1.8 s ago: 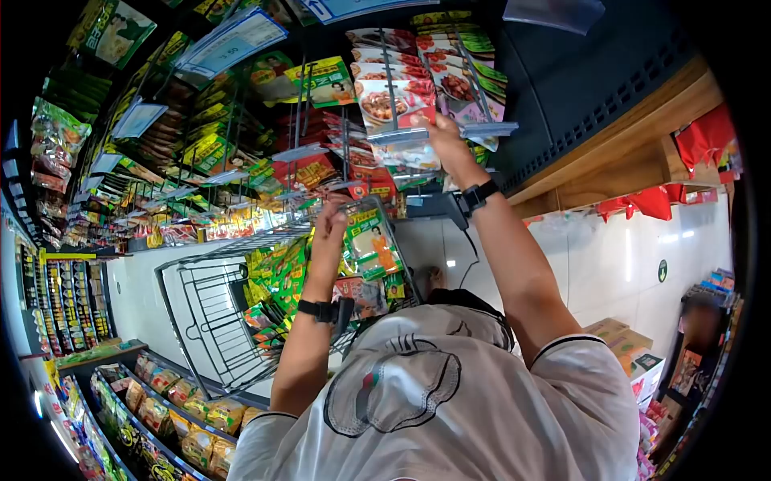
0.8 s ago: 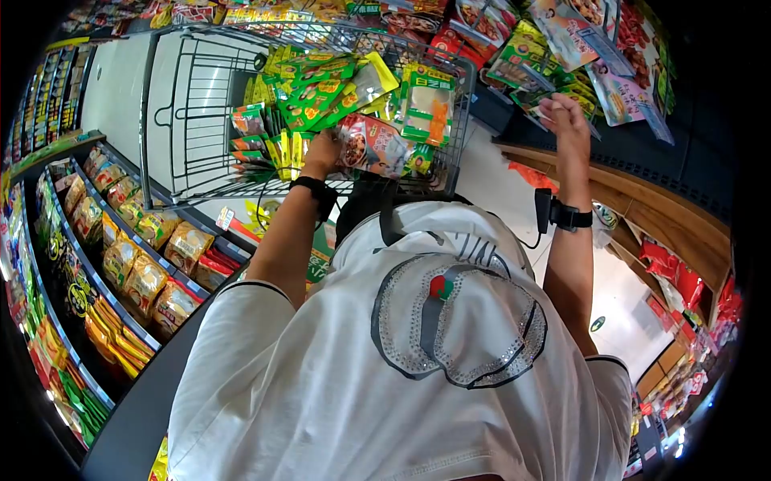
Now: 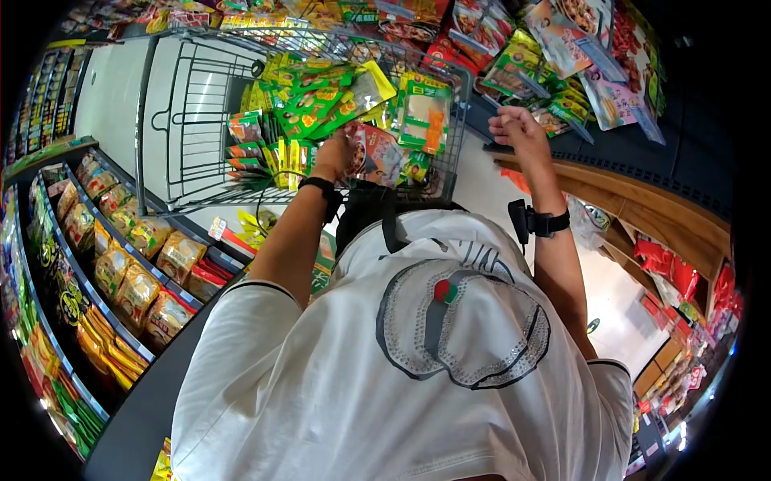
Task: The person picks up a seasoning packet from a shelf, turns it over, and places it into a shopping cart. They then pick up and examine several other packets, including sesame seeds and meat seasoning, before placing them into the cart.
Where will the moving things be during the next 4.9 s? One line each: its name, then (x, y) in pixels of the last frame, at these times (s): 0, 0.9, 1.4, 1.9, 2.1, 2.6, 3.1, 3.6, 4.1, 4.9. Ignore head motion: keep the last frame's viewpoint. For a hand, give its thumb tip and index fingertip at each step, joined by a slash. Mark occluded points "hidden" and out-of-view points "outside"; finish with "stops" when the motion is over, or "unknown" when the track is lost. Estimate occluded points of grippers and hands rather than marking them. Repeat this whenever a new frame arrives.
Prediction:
red and white seasoning packet: (373, 154) (458, 88) (475, 73) (447, 54) (448, 51) (464, 54) (517, 74) (549, 63) (556, 53) (563, 27)
left hand: (354, 144)/(345, 137) (421, 30)/(432, 38) (467, 85)/(454, 91) (461, 62)/(498, 71) (463, 57)/(506, 65) (494, 83)/(510, 75) (526, 78)/(508, 70) (559, 71)/(540, 61) (539, 67)/(519, 46) (346, 119)/(334, 120)
right hand: (504, 116)/(497, 111) (506, 83)/(483, 85) (534, 83)/(509, 82) (498, 130)/(474, 97) (494, 150)/(471, 125) (520, 138)/(489, 109) (559, 94)/(547, 85) (597, 95)/(585, 83) (598, 80)/(587, 69) (579, 85)/(577, 82)

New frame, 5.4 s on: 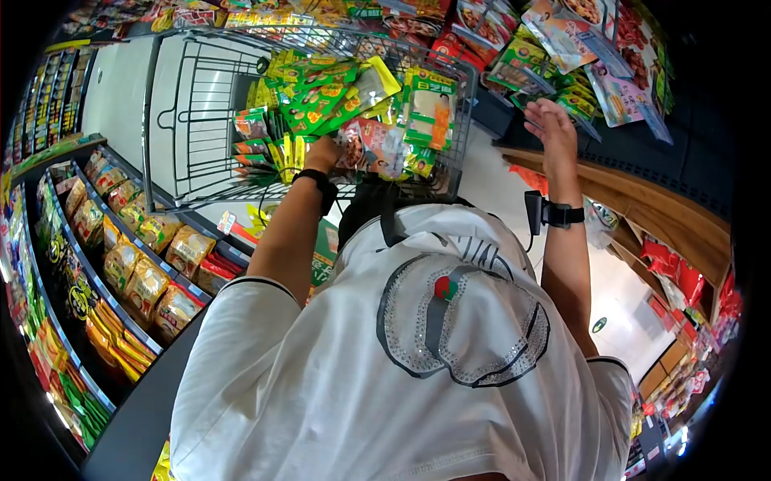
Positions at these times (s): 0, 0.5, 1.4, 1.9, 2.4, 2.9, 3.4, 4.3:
red and white seasoning packet: (369, 147) (377, 145) (519, 91) (513, 78) (488, 48) (480, 47) (547, 80) (573, 44)
left hand: (340, 147)/(332, 148) (363, 154)/(359, 148) (499, 87)/(483, 73) (499, 77)/(484, 74) (508, 100)/(516, 72) (491, 87)/(508, 73) (535, 66)/(532, 65) (535, 55)/(523, 46)
right hand: (546, 106)/(539, 100) (493, 107)/(486, 103) (564, 82)/(543, 81) (565, 89)/(542, 73) (525, 116)/(501, 76) (510, 120)/(493, 77) (584, 97)/(568, 88) (600, 63)/(592, 57)

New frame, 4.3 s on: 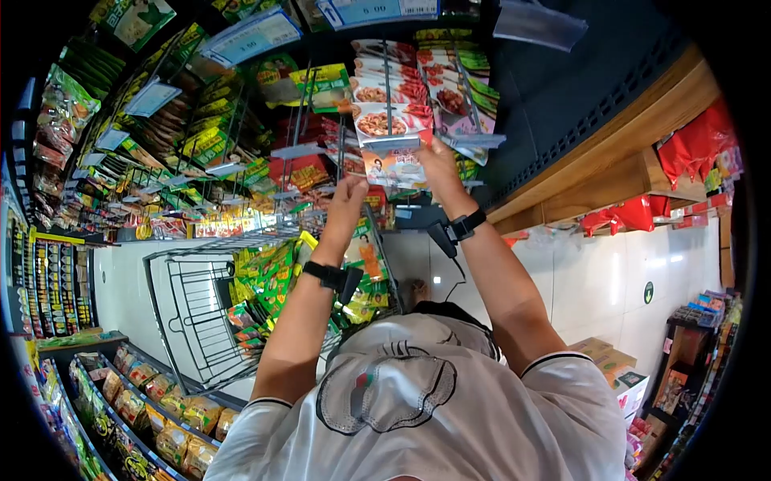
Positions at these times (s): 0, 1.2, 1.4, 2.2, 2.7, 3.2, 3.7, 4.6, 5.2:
red and white seasoning packet: (393, 142) (391, 118) stops
green and yellow white sesame packet: (365, 250) (365, 250) (365, 250) (365, 250) (365, 250) (356, 249) (317, 256) (302, 243) (265, 228)
left hand: (364, 184)/(361, 179) (336, 246)/(338, 248) (328, 249)/(334, 253) (311, 274)/(316, 282) (354, 266)/(348, 271) (350, 258)/(350, 267) (307, 273)/(302, 276) (285, 253)/(293, 245) (273, 234)/(292, 227)
right hand: (415, 139)/(410, 138) (411, 116)/(414, 113) (423, 131)/(428, 122) (449, 154)/(444, 152) (433, 201)/(430, 207) (424, 219)/(420, 223) (368, 249)/(367, 250) (314, 246)/(315, 243) (283, 277)/(276, 263)

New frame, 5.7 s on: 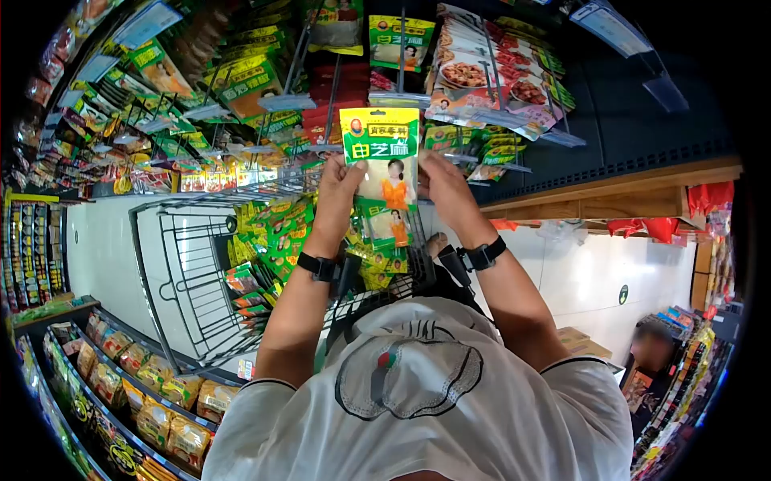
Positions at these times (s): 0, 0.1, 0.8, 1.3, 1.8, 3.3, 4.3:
green and yellow white sesame packet: (381, 156) (389, 149) (399, 117) (393, 90) hidden (399, 67) (399, 67)
green and yellow white sesame packet: (388, 226) (388, 226) (388, 226) (388, 226) (383, 214) (381, 206) (379, 199)
left hand: (362, 164)/(360, 162) (369, 156)/(366, 154) (380, 125)/(377, 127) (366, 169)/(361, 170) (369, 233)/(369, 234) (354, 212)/(356, 199) (371, 186)/(395, 185)
right hand: (423, 154)/(408, 152) (429, 142)/(413, 143) (431, 118)/(424, 113) (420, 80)/(416, 82) (441, 162)/(431, 160) (406, 201)/(405, 204) (401, 213)/(390, 209)

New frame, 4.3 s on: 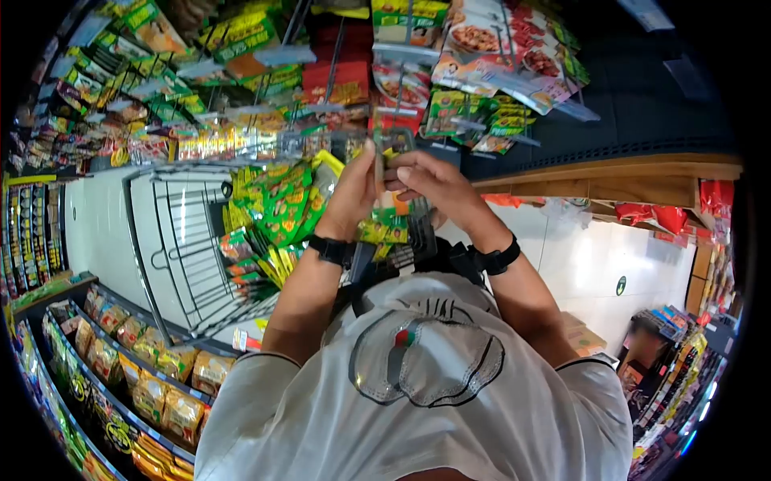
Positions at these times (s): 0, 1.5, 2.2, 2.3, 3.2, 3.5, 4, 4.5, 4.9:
green and yellow white sesame packet: (379, 156) (413, 53) (406, 44) stops
green and yellow white sesame packet: hidden (390, 179) (390, 179) (390, 179) (383, 182) (385, 181) (373, 162) (353, 162) (353, 160)
left hand: (372, 143)/(398, 144) (390, 47)/(389, 51) (372, 125)/(369, 130) (370, 167)/(367, 169) (387, 191)/(380, 196) (387, 189)/(375, 182) (363, 184)/(368, 176) (352, 145)/(391, 142) (350, 140)/(393, 134)
right hand: (403, 171)/(391, 167) (446, 67)/(440, 64) (453, 149)/(444, 148) (453, 161)/(445, 160) (450, 173)/(442, 175) (447, 176)/(439, 178) (401, 179)/(399, 172) (363, 219)/(356, 191) (368, 228)/(359, 206)

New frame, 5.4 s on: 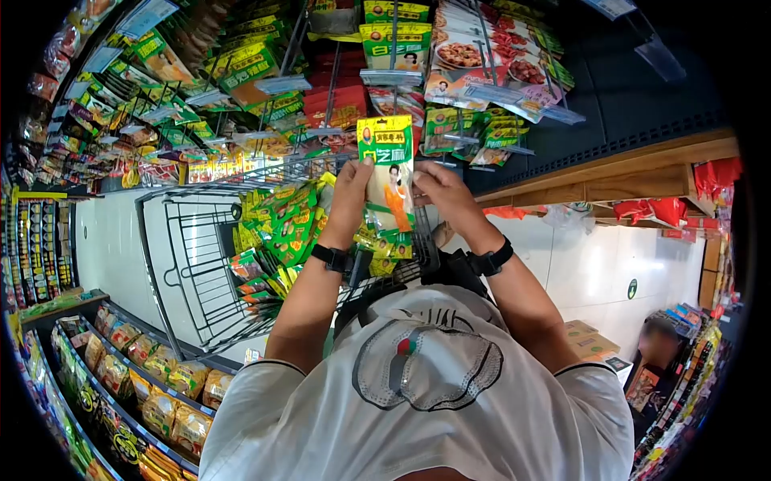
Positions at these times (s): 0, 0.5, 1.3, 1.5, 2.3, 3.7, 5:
green and yellow white sesame packet: (387, 173) (323, 173) (268, 201) (264, 201) (266, 195) (280, 189) (398, 120)
left hand: (364, 159)/(377, 164) (331, 150)/(379, 134) (282, 179)/(322, 154) (277, 179)/(315, 156) (278, 176)/(315, 153) (300, 169)/(329, 153) (371, 113)/(375, 114)
right hand: (414, 175)/(404, 168) (373, 214)/(362, 185) (323, 242)/(303, 202) (320, 243)/(299, 203) (319, 237)/(301, 195) (327, 234)/(320, 188) (424, 117)/(413, 113)

